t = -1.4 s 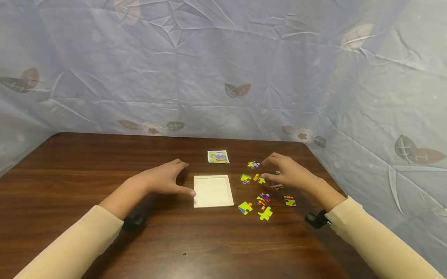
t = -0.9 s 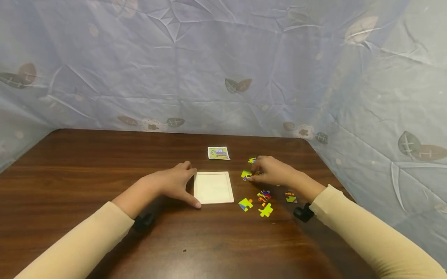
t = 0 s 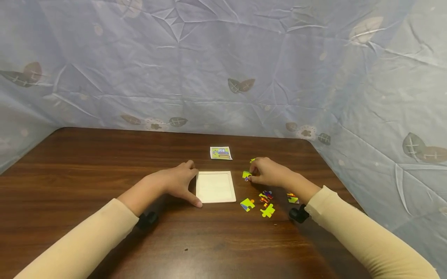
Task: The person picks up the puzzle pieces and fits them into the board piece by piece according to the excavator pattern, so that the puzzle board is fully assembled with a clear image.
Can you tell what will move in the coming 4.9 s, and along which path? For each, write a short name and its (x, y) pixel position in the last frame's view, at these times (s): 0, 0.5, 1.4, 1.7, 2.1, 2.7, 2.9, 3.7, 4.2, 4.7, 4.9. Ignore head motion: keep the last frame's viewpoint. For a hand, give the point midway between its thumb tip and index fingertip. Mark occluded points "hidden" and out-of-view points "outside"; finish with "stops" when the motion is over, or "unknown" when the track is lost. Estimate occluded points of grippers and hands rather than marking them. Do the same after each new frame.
green corner puzzle piece with purple tab: (247, 176) (242, 174) (211, 178) (206, 179) stops
right hand: (249, 178) (244, 175) (216, 177) (211, 178) (208, 179) (209, 180) (210, 180) (218, 176) (257, 161) stops

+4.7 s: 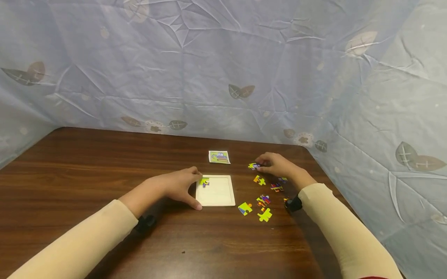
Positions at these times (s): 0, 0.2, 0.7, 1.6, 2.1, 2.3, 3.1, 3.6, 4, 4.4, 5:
green and lavender edge puzzle piece: (254, 166) (254, 166) (254, 165) (254, 167) (244, 166) (236, 167) (213, 180) stops
right hand: (256, 166) (256, 167) (255, 166) (256, 168) (247, 168) (239, 170) (218, 181) stops

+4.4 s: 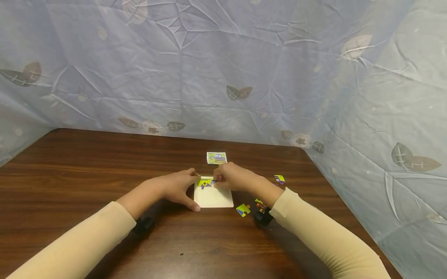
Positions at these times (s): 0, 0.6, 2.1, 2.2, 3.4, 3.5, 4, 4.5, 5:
green and purple corner puzzle piece: (279, 179) (279, 179) hidden hidden (281, 179) (281, 179) (280, 178) (265, 175) (238, 180)
right hand: (215, 185) (215, 185) (250, 173) (256, 173) (282, 180) (282, 180) (282, 180) (267, 176) (240, 181)

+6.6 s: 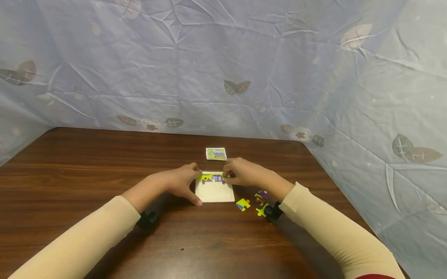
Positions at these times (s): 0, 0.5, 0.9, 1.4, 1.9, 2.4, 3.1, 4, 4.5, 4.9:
green and orange puzzle piece: (257, 177) (257, 177) (257, 177) (257, 177) (257, 176) (256, 176) (238, 178) (207, 186) (203, 185) (203, 186)
right hand: (225, 180) (224, 180) (226, 177) (246, 170) (259, 178) (258, 179) (240, 179) (212, 186) (207, 187) (207, 188)

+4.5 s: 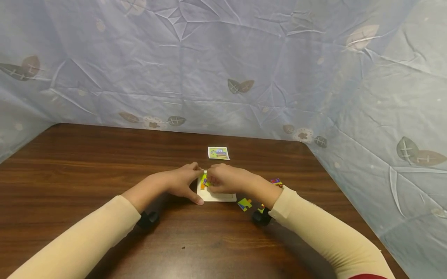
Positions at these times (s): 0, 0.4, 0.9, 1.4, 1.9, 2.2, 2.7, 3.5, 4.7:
right hand: (209, 186) (209, 187) (210, 187) (209, 187) (209, 187) (212, 184) (242, 173) (277, 182) (263, 197)

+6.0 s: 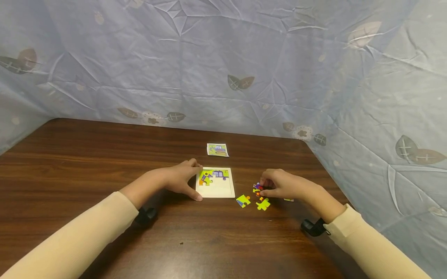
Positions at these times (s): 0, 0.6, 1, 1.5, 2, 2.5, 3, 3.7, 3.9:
purple, red and orange puzzle piece: (259, 190) (249, 181) (228, 181) (218, 181) stops
right hand: (260, 191) (252, 182) (230, 181) (220, 181) (218, 181) stops

